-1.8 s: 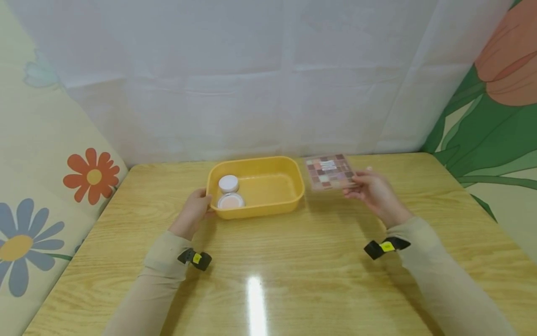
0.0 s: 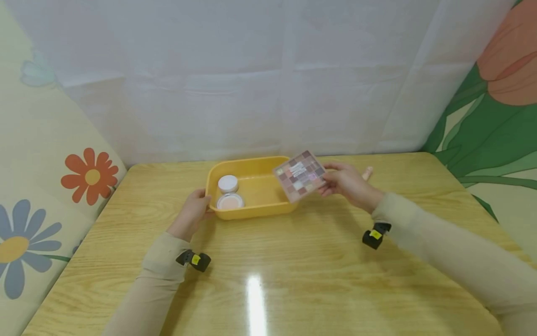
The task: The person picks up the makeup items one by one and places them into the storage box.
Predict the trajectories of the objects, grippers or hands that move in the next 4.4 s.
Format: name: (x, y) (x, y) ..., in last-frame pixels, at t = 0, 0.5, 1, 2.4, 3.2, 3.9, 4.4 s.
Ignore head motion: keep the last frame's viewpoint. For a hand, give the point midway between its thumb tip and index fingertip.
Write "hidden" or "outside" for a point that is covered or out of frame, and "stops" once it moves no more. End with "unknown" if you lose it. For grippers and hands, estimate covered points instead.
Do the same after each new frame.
square eyeshadow palette: (300, 175) (294, 175) (289, 172) (275, 185) (271, 188) (267, 189) (262, 190)
right hand: (325, 171) (319, 168) (312, 162) (285, 171) (282, 174) (281, 174) (274, 178)

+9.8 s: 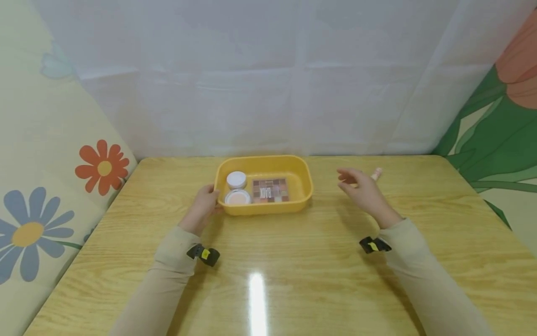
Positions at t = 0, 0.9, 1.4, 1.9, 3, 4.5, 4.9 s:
black makeup tube: (362, 181) (362, 181) (362, 181) (362, 182) (356, 186) (353, 185) (346, 182)
right hand: (343, 176) (364, 177) (368, 180) (369, 182) (367, 190) (359, 188) (351, 186)

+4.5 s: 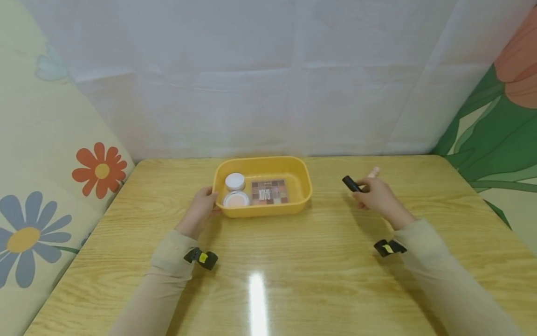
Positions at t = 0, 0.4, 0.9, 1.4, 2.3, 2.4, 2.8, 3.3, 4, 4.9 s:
black makeup tube: (352, 186) (346, 183) (335, 184) (320, 181) (299, 178) (297, 177) (287, 177) (280, 178) (273, 175) (269, 176)
right hand: (358, 189) (351, 187) (340, 186) (326, 184) (303, 181) (300, 181) (291, 180) (284, 180) (280, 178) (278, 171)

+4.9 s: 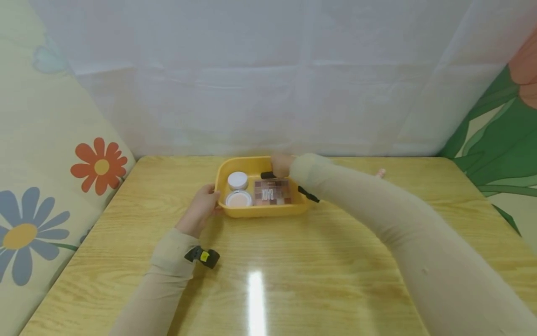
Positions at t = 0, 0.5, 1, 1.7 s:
black makeup tube: (271, 175) (263, 176) stops
right hand: (280, 171) (271, 171) (265, 176) unknown

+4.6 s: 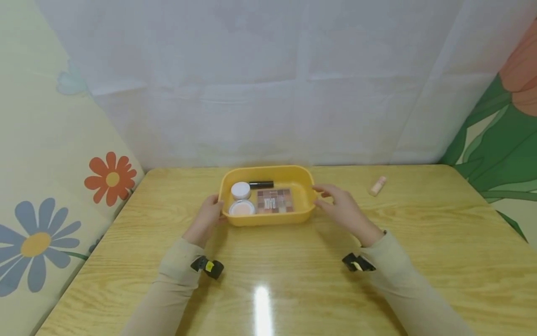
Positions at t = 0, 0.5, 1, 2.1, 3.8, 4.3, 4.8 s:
right hand: (317, 195) (336, 193) (356, 188) (384, 184) unknown

